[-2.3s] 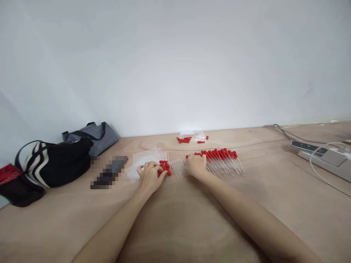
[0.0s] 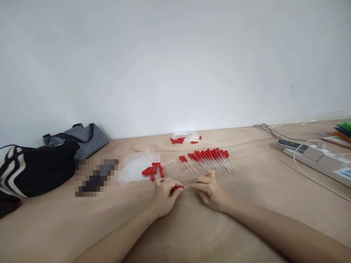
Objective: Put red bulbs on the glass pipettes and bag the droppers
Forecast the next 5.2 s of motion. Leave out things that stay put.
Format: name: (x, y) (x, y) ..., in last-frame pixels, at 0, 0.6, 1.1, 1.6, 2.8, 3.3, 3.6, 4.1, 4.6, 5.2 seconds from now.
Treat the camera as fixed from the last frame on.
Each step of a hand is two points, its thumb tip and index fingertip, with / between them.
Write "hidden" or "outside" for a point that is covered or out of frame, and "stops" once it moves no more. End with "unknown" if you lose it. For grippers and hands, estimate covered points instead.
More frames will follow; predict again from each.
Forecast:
red rubber bulb: (178, 188) (179, 192) (177, 188) (190, 156) hidden hidden hidden hidden hidden hidden
clear glass pipette: (188, 188) (189, 190) (187, 186) (195, 163) hidden hidden hidden hidden hidden hidden
red rubber bulb: hidden hidden hidden (149, 170) (154, 168) (181, 190) (181, 189) (180, 187) (181, 191) (182, 192)
clear glass pipette: hidden hidden hidden hidden (182, 165) (200, 178) (194, 186) (190, 187) (191, 190) (191, 192)
left hand: (182, 189)/(183, 192) (184, 193)/(184, 196) (181, 188)/(183, 190) (153, 169)/(154, 169) (160, 165)/(161, 157) (179, 193)/(182, 189) (184, 190)/(187, 191) (183, 188)/(185, 189) (186, 192)/(186, 193) (187, 194)/(187, 196)
right hand: (196, 188)/(187, 190) (194, 188)/(191, 193) (196, 186)/(188, 186) (193, 161)/(192, 164) (186, 167)/(186, 169) (208, 182)/(203, 183) (201, 189)/(199, 191) (197, 191)/(193, 193) (198, 190)/(196, 194) (196, 190)/(199, 200)

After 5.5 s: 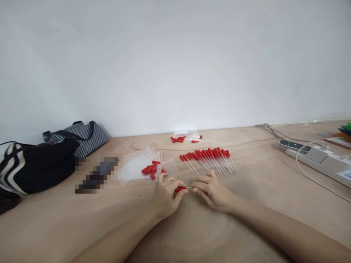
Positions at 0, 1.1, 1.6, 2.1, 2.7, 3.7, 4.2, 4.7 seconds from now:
red rubber bulb: (163, 171) (163, 172) (164, 172) (186, 191) (184, 187) (183, 193) (183, 193) (182, 183)
clear glass pipette: hidden hidden (175, 161) (201, 177) (196, 186) (193, 192) (192, 192) (193, 184)
left hand: (186, 191)/(185, 192) (166, 174)/(164, 173) (163, 176)/(166, 171) (186, 195)/(191, 192) (186, 188)/(188, 190) (187, 193)/(188, 196) (188, 194)/(188, 197) (181, 183)/(182, 176)
right hand: (196, 190)/(193, 194) (179, 164)/(181, 165) (179, 164)/(180, 165) (210, 182)/(201, 179) (202, 190)/(197, 191) (199, 191)/(196, 195) (195, 191)/(195, 196) (199, 185)/(192, 184)

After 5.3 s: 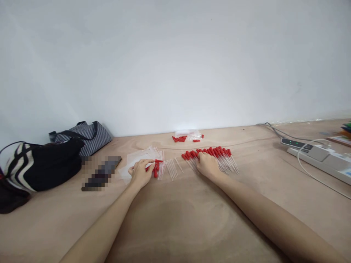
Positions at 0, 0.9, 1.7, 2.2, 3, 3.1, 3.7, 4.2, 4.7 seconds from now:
red rubber bulb: (159, 161) (168, 160) (186, 184) (186, 186) (187, 191) (187, 191) (185, 192) stops
clear glass pipette: hidden (182, 155) (200, 183) (196, 187) (195, 190) (195, 190) (193, 191) stops
left hand: (153, 163)/(155, 162) (165, 163)/(167, 163) (187, 186)/(189, 188) (188, 188)/(190, 190) (189, 191)/(190, 195) (190, 191)/(190, 195) (191, 192)/(189, 197) (193, 194)/(191, 194) (190, 189)/(192, 194)
right hand: (199, 159)/(199, 159) (188, 163)/(187, 161) (205, 186)/(202, 189) (201, 190)/(199, 194) (204, 189)/(199, 192) (202, 190)/(199, 193) (196, 189)/(200, 198) (195, 186)/(197, 199) (195, 186)/(197, 198)

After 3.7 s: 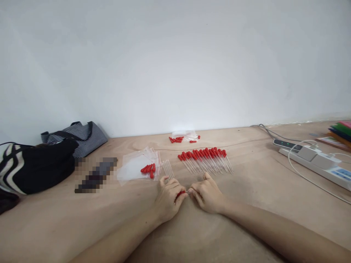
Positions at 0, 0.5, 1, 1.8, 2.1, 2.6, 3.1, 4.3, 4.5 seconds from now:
red rubber bulb: (180, 193) (179, 191) (178, 191) (203, 149) (210, 148) (210, 151) hidden hidden hidden
clear glass pipette: (188, 192) (188, 190) (188, 190) (209, 158) (215, 157) (214, 160) hidden hidden hidden
red rubber bulb: hidden hidden hidden hidden (145, 169) (145, 170) (147, 169) (182, 187) (182, 184)
clear glass pipette: hidden hidden hidden hidden hidden hidden (170, 169) (194, 184) (192, 185)
left hand: (186, 193)/(184, 198) (188, 195)/(186, 195) (185, 190)/(188, 195) (162, 173)/(162, 167) (150, 167)/(150, 165) (146, 167)/(148, 167) (155, 167)/(151, 169) (184, 188)/(187, 189) (183, 186)/(185, 188)
right hand: (191, 190)/(195, 199) (190, 187)/(192, 200) (190, 187)/(192, 198) (208, 159)/(206, 157) (213, 157)/(212, 155) (208, 158)/(208, 158) (169, 167)/(174, 165) (200, 188)/(194, 187) (199, 189)/(194, 188)

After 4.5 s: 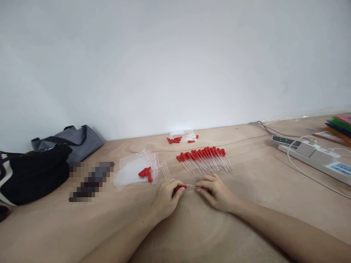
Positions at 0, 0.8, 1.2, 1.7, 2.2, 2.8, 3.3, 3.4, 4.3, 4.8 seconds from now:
red rubber bulb: (182, 186) (180, 191) (181, 195) (181, 196) (179, 189) (176, 158) (172, 160) stops
clear glass pipette: (192, 186) (190, 190) (191, 192) (190, 193) (189, 188) (181, 166) (180, 167) (180, 168) stops
red rubber bulb: hidden hidden hidden hidden hidden (141, 172) (142, 173) (142, 173) (184, 194) (181, 187)
clear glass pipette: hidden hidden hidden hidden hidden hidden (167, 169) (166, 170) (202, 172) (192, 186)
left hand: (183, 188)/(185, 190) (184, 192)/(185, 194) (186, 194)/(186, 199) (187, 195)/(186, 201) (182, 190)/(182, 192) (145, 170)/(146, 168) (149, 170)/(145, 173) (148, 170)/(145, 174) (183, 195)/(189, 191) (183, 188)/(186, 189)
right hand: (200, 191)/(194, 190) (201, 190)/(191, 192) (196, 191)/(197, 196) (193, 191)/(196, 200) (197, 188)/(194, 191) (180, 169)/(179, 168) (168, 170)/(171, 168) (167, 170)/(169, 168) (207, 176)/(203, 177) (199, 189)/(195, 190)

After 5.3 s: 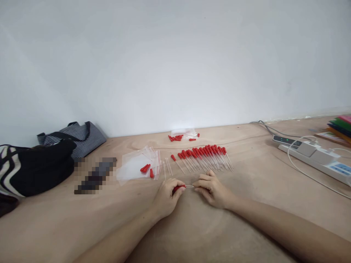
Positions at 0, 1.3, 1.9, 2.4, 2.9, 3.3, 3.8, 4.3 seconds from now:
red rubber bulb: (180, 187) (180, 188) (178, 155) stops
clear glass pipette: (190, 186) (189, 186) (183, 163) stops
red rubber bulb: (152, 173) (152, 173) (152, 173) (150, 172) (155, 171) (182, 189) stops
clear glass pipette: (170, 167) (170, 167) (170, 167) (170, 167) (168, 166) (197, 169) (193, 185) (191, 186)
left hand: (183, 188)/(185, 190) (185, 189)/(185, 192) (148, 169)/(149, 169) (154, 171)/(149, 175) (156, 172)/(154, 175) (182, 191)/(183, 190) (185, 190)/(188, 189) (184, 188)/(187, 190)
right hand: (197, 188)/(193, 190) (194, 189)/(191, 189) (184, 164)/(182, 163) (177, 162)/(178, 163) (169, 164)/(171, 163) (199, 169)/(198, 172) (201, 188)/(194, 188) (199, 190)/(193, 190)

